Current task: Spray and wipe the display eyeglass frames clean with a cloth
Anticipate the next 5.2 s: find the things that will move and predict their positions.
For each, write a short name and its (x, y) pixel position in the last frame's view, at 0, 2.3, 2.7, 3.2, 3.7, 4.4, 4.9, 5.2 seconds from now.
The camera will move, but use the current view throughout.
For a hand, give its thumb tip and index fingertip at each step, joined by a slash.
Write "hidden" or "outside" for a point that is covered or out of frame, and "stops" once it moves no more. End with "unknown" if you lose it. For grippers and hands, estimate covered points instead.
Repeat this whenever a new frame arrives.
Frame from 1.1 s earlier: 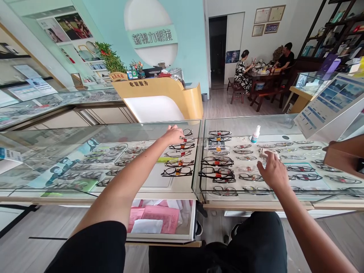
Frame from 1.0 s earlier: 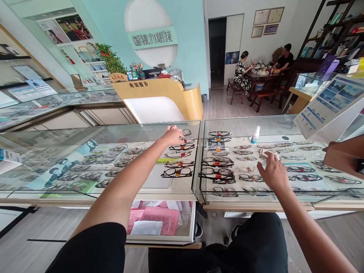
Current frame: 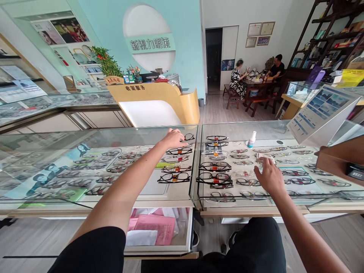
white drawer with wooden front: (154, 231) (144, 221) (144, 216) (145, 215) (148, 210) (153, 207) stops
left hand: (188, 144)/(183, 145) (165, 239)/(143, 231) (172, 219)/(147, 220) (189, 220)/(174, 210) (191, 220)/(177, 202) (193, 234)/(180, 209) (215, 180)/(216, 178) (216, 176)/(213, 178)

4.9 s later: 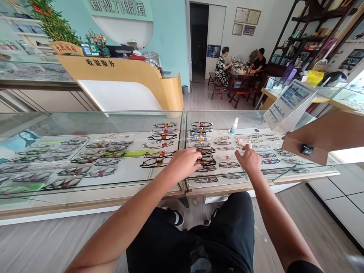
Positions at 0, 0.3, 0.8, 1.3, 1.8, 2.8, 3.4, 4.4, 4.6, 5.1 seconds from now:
black eyeglasses with red-orange temple accents: (204, 162) (202, 160) (193, 122) (165, 100) (138, 107) (135, 107) (135, 109) (136, 111) (136, 111) (144, 110)
round black eyeglasses with orange accents: (156, 162) (156, 162) (156, 162) (156, 162) (156, 162) (156, 162) (156, 162) (150, 156) (150, 154) (148, 149)
black oval eyeglasses with red accents: (204, 150) (204, 150) (204, 150) (204, 150) (204, 150) (200, 145) (199, 142) stops
left hand: (199, 164)/(200, 161) (199, 160)/(197, 162) (195, 120)/(189, 124) (166, 102)/(163, 106) (139, 104)/(134, 109) (136, 103)/(132, 111) (136, 105)/(133, 113) (137, 106)/(135, 114) (138, 106)/(135, 114) (145, 107)/(143, 114)
right hand: (238, 151)/(242, 149) (239, 152)/(239, 151) (238, 123)/(240, 119) (218, 132)/(218, 134) (215, 135)/(215, 133) (203, 141)/(203, 143) (171, 158)/(172, 157) (158, 157)/(161, 159) (157, 154)/(160, 156) (185, 127)/(187, 132)

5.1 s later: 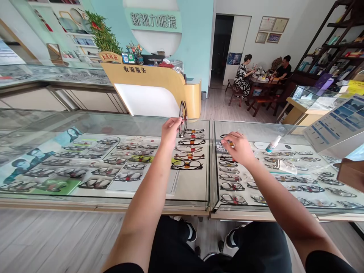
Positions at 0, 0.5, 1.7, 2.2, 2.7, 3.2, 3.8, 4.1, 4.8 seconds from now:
black eyeglasses with red-orange temple accents: (183, 119) (227, 125) (223, 128) (227, 130) (228, 132) (221, 127) (212, 120) (226, 128) (272, 108)
left hand: (183, 116)/(179, 122) (229, 127)/(221, 129) (222, 131)/(217, 132) (226, 133)/(221, 134) (229, 135)/(223, 135) (223, 129)/(217, 131) (216, 124)/(210, 127) (228, 134)/(222, 133) (227, 134)/(221, 131)
right hand: (222, 140)/(222, 145) (232, 134)/(227, 136) (246, 126)/(243, 126) (231, 132)/(235, 128) (231, 134)/(238, 121) (234, 134)/(238, 121) (232, 134)/(234, 130) (220, 142)/(219, 133) (258, 123)/(255, 114)

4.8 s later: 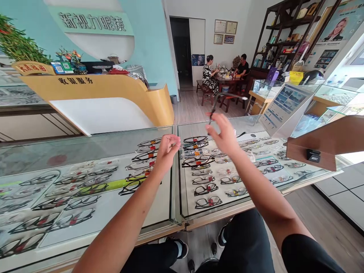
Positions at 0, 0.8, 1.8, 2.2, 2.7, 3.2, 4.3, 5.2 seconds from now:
black eyeglasses with red-orange temple accents: (216, 108) (255, 112) (207, 135) (179, 148) (187, 139) (195, 132) (236, 112) (246, 107)
small white spray bottle: (234, 134) (233, 134) (161, 150) (166, 150) (169, 152) (145, 141) (105, 157) (105, 157)
beige cleaning cloth: (249, 156) (249, 156) (249, 156) (249, 156) (249, 156) (249, 156) (249, 156) (236, 150)
left hand: (180, 142)/(176, 140) (237, 144)/(233, 134) (145, 131)/(168, 150) (168, 140)/(173, 151) (173, 142)/(176, 153) (150, 133)/(152, 141) unknown
right hand: (206, 126)/(204, 116) (248, 117)/(247, 112) unknown

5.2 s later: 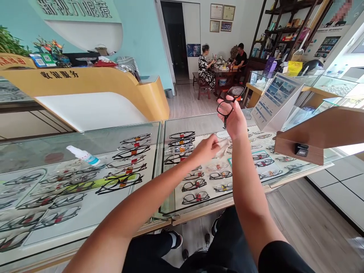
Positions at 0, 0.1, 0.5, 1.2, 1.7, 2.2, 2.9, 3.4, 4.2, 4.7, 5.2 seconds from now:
black eyeglasses with red-orange temple accents: (230, 100) (228, 101) (195, 115) (175, 129) (173, 131) (170, 136) (165, 138) (167, 137) (171, 133) stops
beige cleaning cloth: (222, 146) (210, 146) (156, 144) (149, 150) (145, 153) (143, 156) (140, 157) (152, 154) (149, 151) (148, 154) (148, 155)
left hand: (219, 148)/(220, 145) (207, 143)/(207, 140) (166, 137)/(167, 136) (164, 139)/(175, 139) (162, 139)/(173, 143) (164, 141)/(177, 144) (169, 145)/(174, 144) (177, 151)/(179, 143) (170, 144)/(176, 142) (171, 147)/(170, 146) (177, 151)/(173, 146)
right hand: (235, 99)/(224, 96) (232, 100)/(223, 98) (198, 116)/(192, 116) (177, 131)/(173, 131) (176, 134)/(170, 135) (171, 142)/(163, 140) (165, 141)/(160, 146) (168, 137)/(173, 147) (173, 133)/(170, 138) stops

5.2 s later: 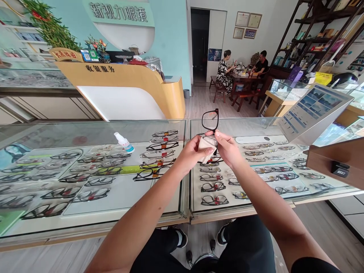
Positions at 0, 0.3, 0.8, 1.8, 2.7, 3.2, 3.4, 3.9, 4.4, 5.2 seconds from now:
black eyeglasses with red-orange temple accents: (210, 131) (209, 132) (206, 133) (208, 133) (207, 135) stops
left hand: (215, 149)/(207, 144) (217, 151)/(210, 140) (219, 150)/(208, 140) (211, 145)/(210, 145) (216, 152)/(212, 145) (216, 148)/(213, 143) (217, 150)/(213, 145) (218, 149)/(211, 143) (212, 141)/(211, 141) (218, 153)/(211, 139)

